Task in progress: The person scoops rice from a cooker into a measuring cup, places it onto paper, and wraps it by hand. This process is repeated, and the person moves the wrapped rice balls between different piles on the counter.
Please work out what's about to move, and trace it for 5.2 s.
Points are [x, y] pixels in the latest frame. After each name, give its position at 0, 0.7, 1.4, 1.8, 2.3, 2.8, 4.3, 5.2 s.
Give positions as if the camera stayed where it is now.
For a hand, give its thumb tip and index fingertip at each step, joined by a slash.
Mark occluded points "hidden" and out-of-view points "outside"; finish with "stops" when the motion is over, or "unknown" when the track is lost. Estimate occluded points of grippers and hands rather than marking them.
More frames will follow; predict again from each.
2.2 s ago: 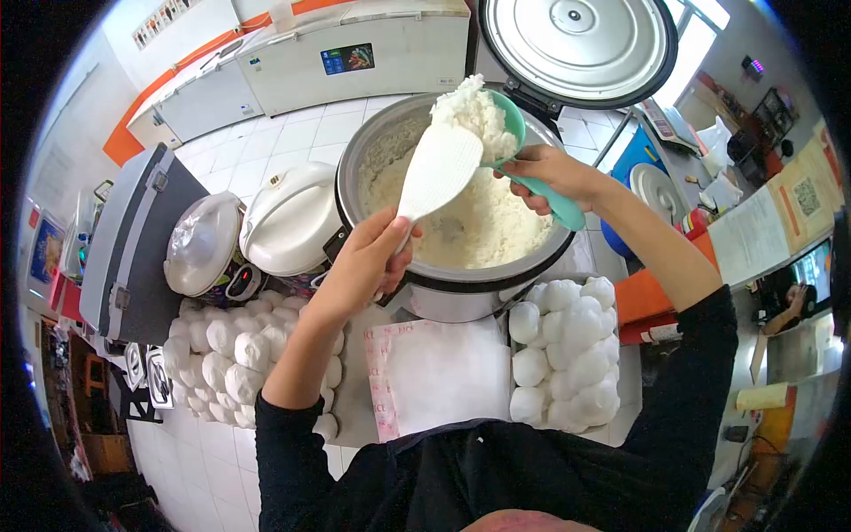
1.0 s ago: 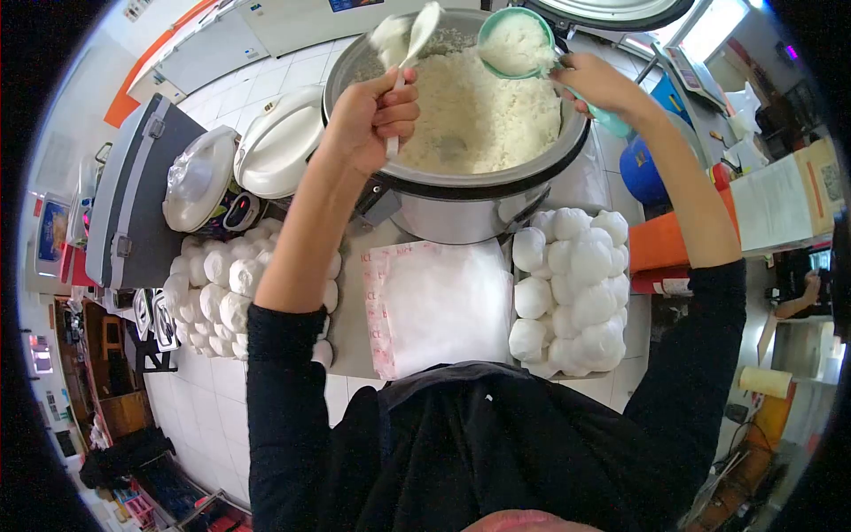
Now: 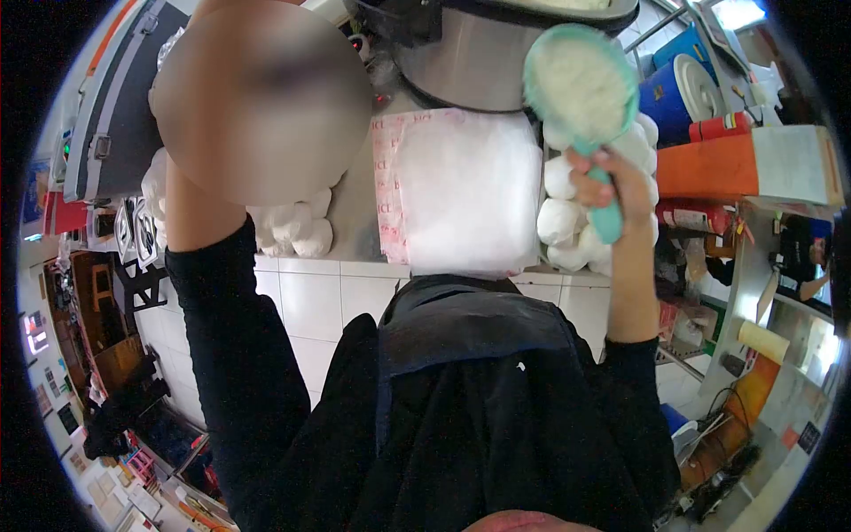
teal measuring cup with handle: [581, 96] [624, 43] hidden hidden hidden hidden hidden hidden
ball of white rice: [581, 85] [460, 212] stops
white wrapping paper with red print: [460, 192] [460, 192] [461, 181] [460, 186] [461, 190] [460, 194] [468, 176] [451, 184]
left hand: outside outside [434, 278]/[431, 268] [440, 270]/[436, 264] [437, 257]/[436, 250] [409, 270]/[420, 264] [458, 241]/[462, 234] [445, 233]/[453, 212]
right hand: [601, 144]/[574, 130] [654, 106]/[675, 78] [487, 270]/[483, 256] [488, 257]/[490, 253] [495, 249]/[494, 242] [497, 266]/[483, 261] [455, 160]/[464, 148] [448, 236]/[443, 221]

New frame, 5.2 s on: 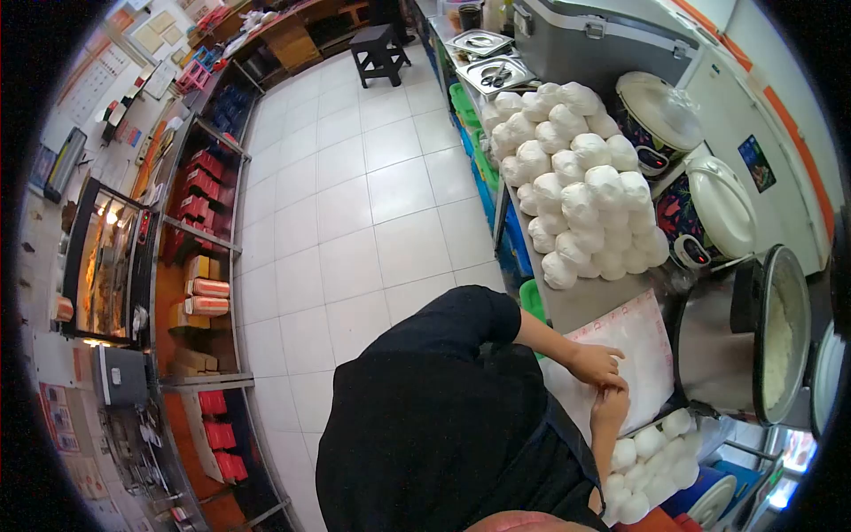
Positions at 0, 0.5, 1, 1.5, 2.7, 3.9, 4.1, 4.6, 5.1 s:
ball of white rice: [608, 382] [606, 381] [606, 380] [601, 384] [615, 371] [598, 125] [597, 125] [610, 191] [610, 191]
white wrapping paper with red print: [614, 366] [606, 381] [606, 379] [601, 384] [615, 371] [598, 125] [597, 125] [610, 191] [610, 191]
left hand: [600, 383]/[619, 383] [582, 367]/[591, 368] [604, 358]/[622, 355] [583, 369]/[591, 367] [616, 363]/[621, 352] [487, 219]/[473, 199] [578, 147]/[578, 122] [691, 168]/[701, 133] [763, 299]/[762, 293]
right hand: [599, 386]/[609, 378] [600, 409]/[608, 401] [614, 397]/[626, 393] [597, 406]/[605, 398] [616, 370]/[623, 362] [604, 120]/[616, 122] [610, 129]/[619, 132] [777, 324]/[773, 313] [771, 350]/[775, 333]

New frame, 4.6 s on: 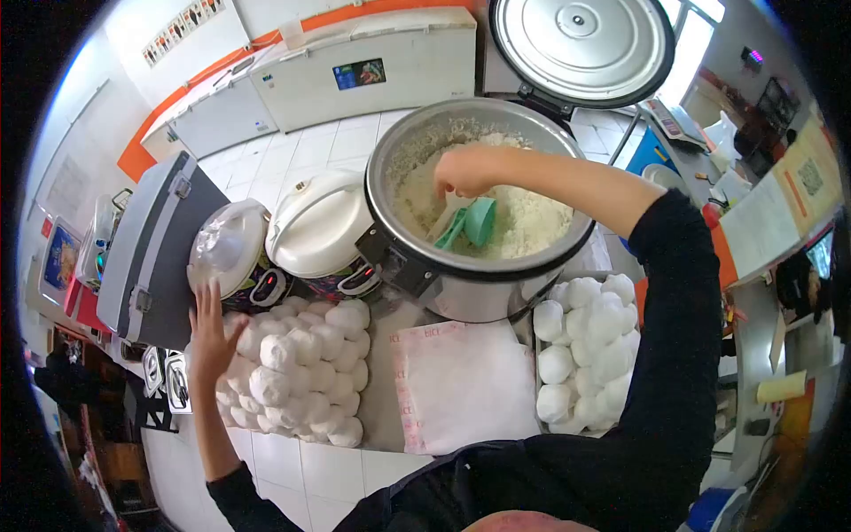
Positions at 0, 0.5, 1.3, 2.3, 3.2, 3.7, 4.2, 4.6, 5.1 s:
white rice paddle: [449, 213] [449, 213] [333, 126] [403, 188] [500, 149] [399, 256] [323, 345] [292, 348] [241, 343]
teal measuring cup with handle: [475, 222] [479, 208] [432, 166] [522, 158] [529, 141] [585, 264] [470, 420] [615, 338] [601, 261]
ball of white rice: hidden hidden hidden [501, 154] [524, 139] [586, 251] [507, 366] [466, 415] [466, 415]
left hand: [245, 313]/[217, 278] [426, 203]/[420, 200] [317, 159]/[321, 171] [380, 222]/[404, 245] [475, 160]/[488, 176] [381, 162]/[385, 185] [334, 378]/[341, 371] [301, 396]/[303, 385] [260, 382]/[264, 374]
right hand: [461, 189]/[446, 192] [492, 205]/[470, 198] [453, 152]/[445, 140] [542, 177]/[539, 182] [561, 156]/[562, 151] [595, 304]/[582, 303] [494, 428]/[485, 410] [573, 367]/[592, 324] [605, 179]/[604, 150]

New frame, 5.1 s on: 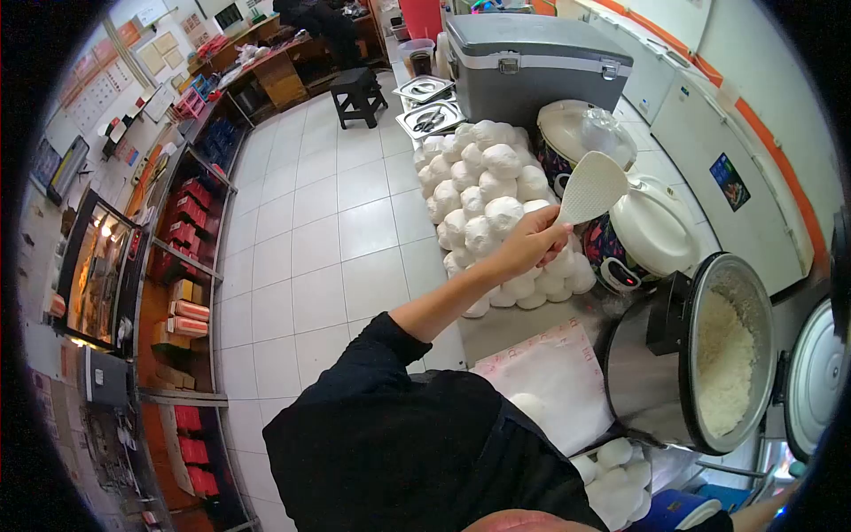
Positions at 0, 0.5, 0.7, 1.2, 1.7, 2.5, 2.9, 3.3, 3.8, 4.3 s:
white rice paddle: [588, 194] [587, 225] [614, 268] hidden hidden hidden hidden hidden hidden hidden
teal measuring cup with handle: [708, 467] [741, 433] [751, 421] [709, 387] hidden hidden hidden hidden hidden hidden
white wrapping paper with red print: [548, 386] [548, 386] [548, 386] [548, 386] [542, 400] [539, 398] [535, 404] [540, 409] [543, 404] [538, 410]
left hand: [570, 223]/[574, 225] [564, 248]/[568, 248] [584, 301]/[595, 291] [618, 434]/[621, 423] [485, 422]/[490, 420] [472, 401]/[478, 403] [479, 430]/[504, 439] [502, 428]/[537, 417] [512, 400]/[525, 389] [494, 429]/[515, 426]
right hand: [739, 453]/[758, 442] [757, 448]/[774, 433] [757, 441]/[776, 420] [643, 454]/[656, 446] [490, 448]/[500, 442] [496, 458]/[504, 448] [546, 442]/[549, 436] [562, 399]/[573, 392] [566, 397]/[575, 394] [558, 402]/[564, 400]

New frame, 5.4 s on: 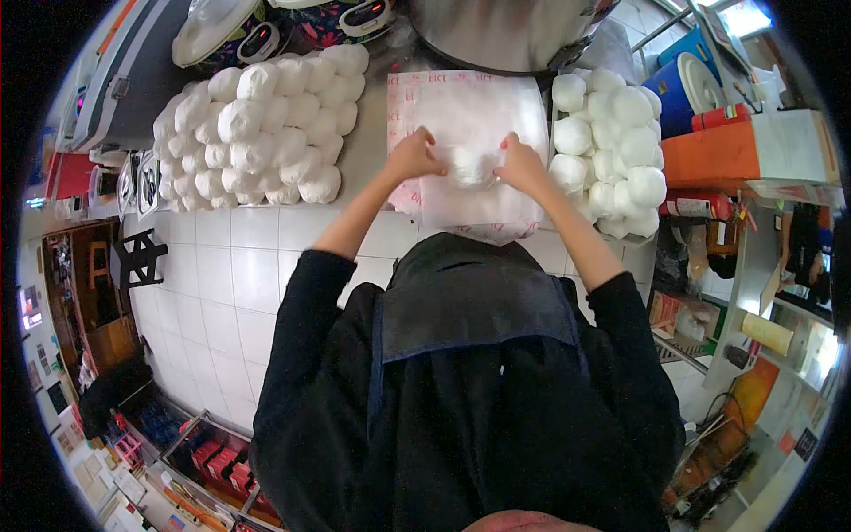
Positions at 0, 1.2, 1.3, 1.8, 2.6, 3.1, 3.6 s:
ball of white rice: [468, 166] [465, 167] [468, 161] [468, 151] [463, 120] [459, 101] [203, 97]
white wrapping paper with red print: [468, 166] [466, 166] [468, 160] [469, 151] [464, 143] [460, 100] [202, 97]
left hand: [445, 169]/[434, 144] [449, 187]/[437, 179] [451, 174]/[435, 170] [465, 171]/[460, 162] [458, 138]/[454, 125] [467, 180]/[450, 143] [430, 185]/[410, 154]
right hand: [497, 159]/[501, 146] [492, 170]/[491, 159] [494, 162]/[495, 155] [479, 159]/[473, 146] [448, 153]/[463, 128] [475, 87]/[464, 88] [199, 83]/[208, 68]

